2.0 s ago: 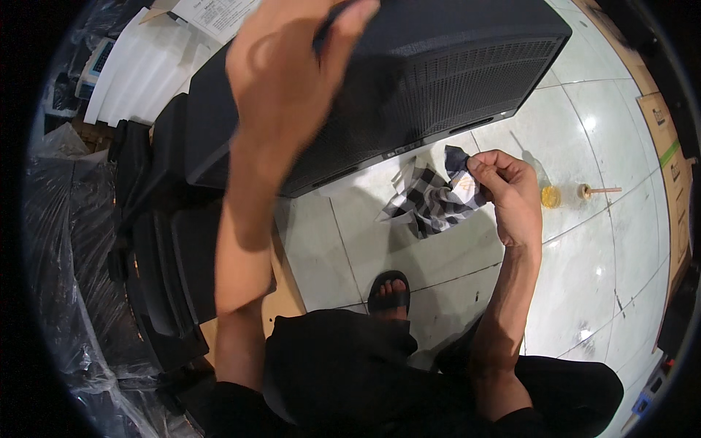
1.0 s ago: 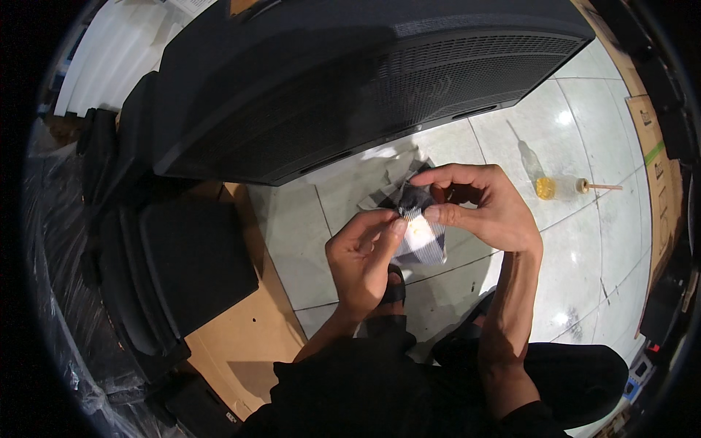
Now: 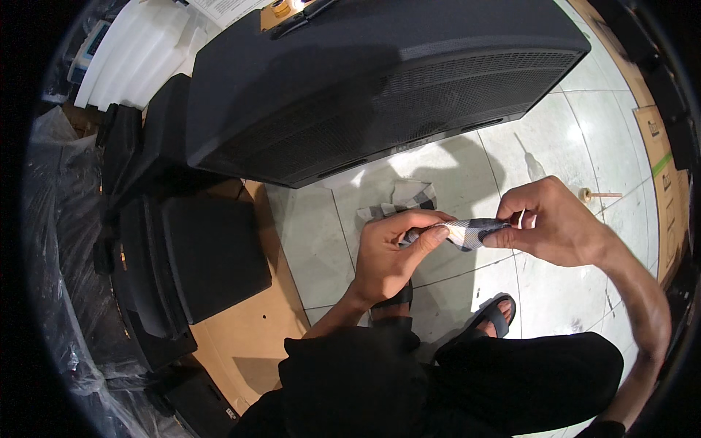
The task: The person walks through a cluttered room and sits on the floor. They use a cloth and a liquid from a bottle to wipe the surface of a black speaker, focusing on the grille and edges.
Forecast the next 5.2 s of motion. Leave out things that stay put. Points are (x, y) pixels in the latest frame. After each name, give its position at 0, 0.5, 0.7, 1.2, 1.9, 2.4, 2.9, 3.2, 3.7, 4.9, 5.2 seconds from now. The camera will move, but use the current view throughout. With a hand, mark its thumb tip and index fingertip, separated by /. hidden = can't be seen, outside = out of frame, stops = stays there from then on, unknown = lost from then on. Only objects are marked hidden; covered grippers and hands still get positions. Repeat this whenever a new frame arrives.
black and white checkered cloth: (455, 230) (477, 209) (485, 210) (492, 211) (495, 215) (495, 219) (490, 222) (486, 226) (497, 231) (485, 227) (479, 226)
left hand: (439, 229)/(443, 221) (456, 206)/(454, 196) (476, 213)/(470, 196) (475, 204)/(475, 199) (480, 213)/(480, 191) (482, 217)/(482, 207) (480, 209)/(485, 206) (482, 214)/(488, 210) (489, 243)/(483, 231) (478, 226)/(477, 214) (474, 214)/(473, 207)
right hand: (492, 240)/(500, 234) (516, 189)/(510, 178) (513, 197)/(508, 183) (522, 196)/(514, 182) (522, 197)/(515, 183) (518, 198)/(508, 187) (512, 214)/(507, 191) (509, 205)/(501, 204) (542, 196)/(532, 202) (502, 222)/(493, 223) (505, 222)/(495, 217)

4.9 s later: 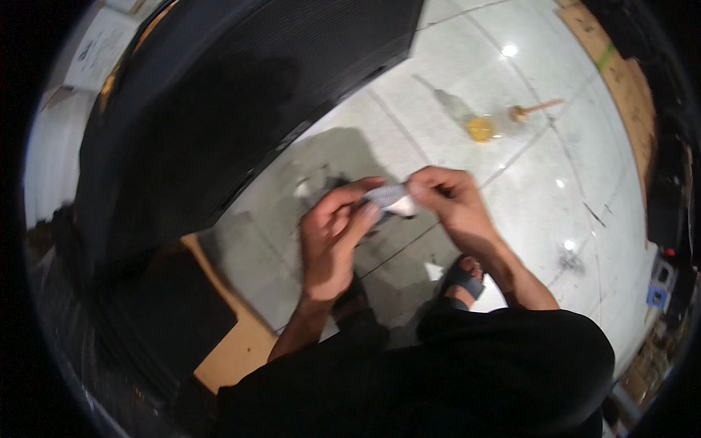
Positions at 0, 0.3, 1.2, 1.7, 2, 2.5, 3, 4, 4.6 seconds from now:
black and white checkered cloth: (390, 204) (382, 206) (363, 202) (363, 207) (366, 211) (378, 198) (374, 199) (367, 212) (356, 213)
clear plastic bottle with straw nozzle: (496, 124) (496, 124) (496, 124) (496, 124) (496, 124) (496, 124) (496, 124) (496, 124) (482, 150)
left hand: (376, 208)/(373, 194) (367, 196)/(368, 186) (334, 192)/(341, 180) (329, 200)/(336, 182) (329, 201)/(336, 183) (368, 205)/(339, 165) (382, 208)/(386, 199) (363, 202)/(369, 198) (337, 196)/(347, 188)
right hand: (412, 190)/(403, 194) (415, 189)/(404, 186) (413, 181)/(406, 158) (395, 213)/(379, 194) (401, 206)/(393, 202) (419, 183)/(409, 178) (408, 184)/(400, 166) (486, 153)/(496, 140) (475, 162)/(500, 133)

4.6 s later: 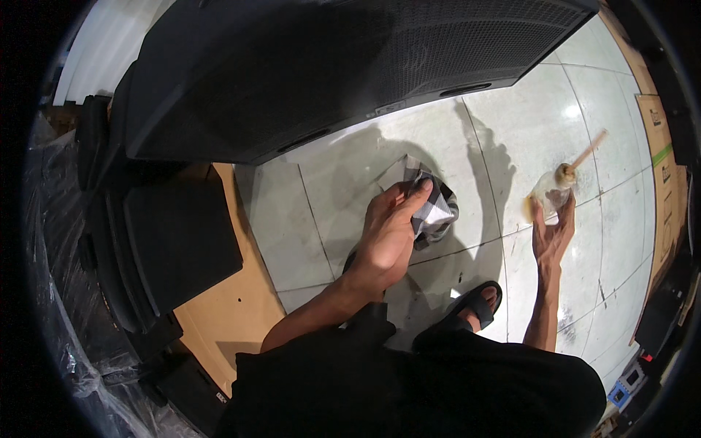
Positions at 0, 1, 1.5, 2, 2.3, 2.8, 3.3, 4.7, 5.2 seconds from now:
black and white checkered cloth: (432, 208) (438, 207) (441, 207) (443, 208) (444, 209) (440, 208) (445, 208) (421, 84) (413, 59)
clear plastic bottle with straw nozzle: (549, 194) (557, 239) (562, 242) (563, 243) (564, 242) (555, 205) (566, 180) stops
left hand: (420, 185)/(430, 181) (444, 201)/(447, 183) (445, 203)/(449, 185) (446, 205)/(450, 188) (447, 203)/(451, 188) (443, 200)/(445, 194) (449, 202)/(450, 194) outside outside
right hand: (533, 201)/(560, 185) (561, 264)/(574, 219) (567, 269)/(579, 222) (571, 272)/(582, 224) (571, 271)/(582, 224) (544, 215)/(567, 190) (552, 205)/(575, 214) (456, 39)/(465, 34) (428, 45)/(429, 40)

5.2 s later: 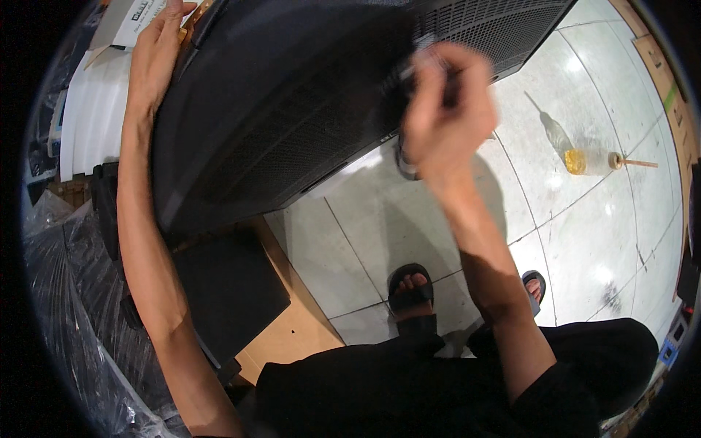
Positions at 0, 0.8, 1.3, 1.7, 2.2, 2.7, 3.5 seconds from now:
black and white checkered cloth: (416, 82) (421, 72) (409, 92) (398, 97) (436, 137) (363, 123) (354, 125)
left hand: (173, 1)/(189, 9) (178, 1)/(191, 9) (180, 3)/(189, 13) (182, 4)/(191, 14) (163, 4)/(164, 44) outside/(181, 23) outside/(185, 26)
right hand: (428, 62)/(428, 56) (423, 74)/(423, 58) (411, 86)/(417, 82) (401, 93)/(399, 90) (366, 120)/(357, 123) (369, 120)/(368, 113) (358, 125)/(359, 121)

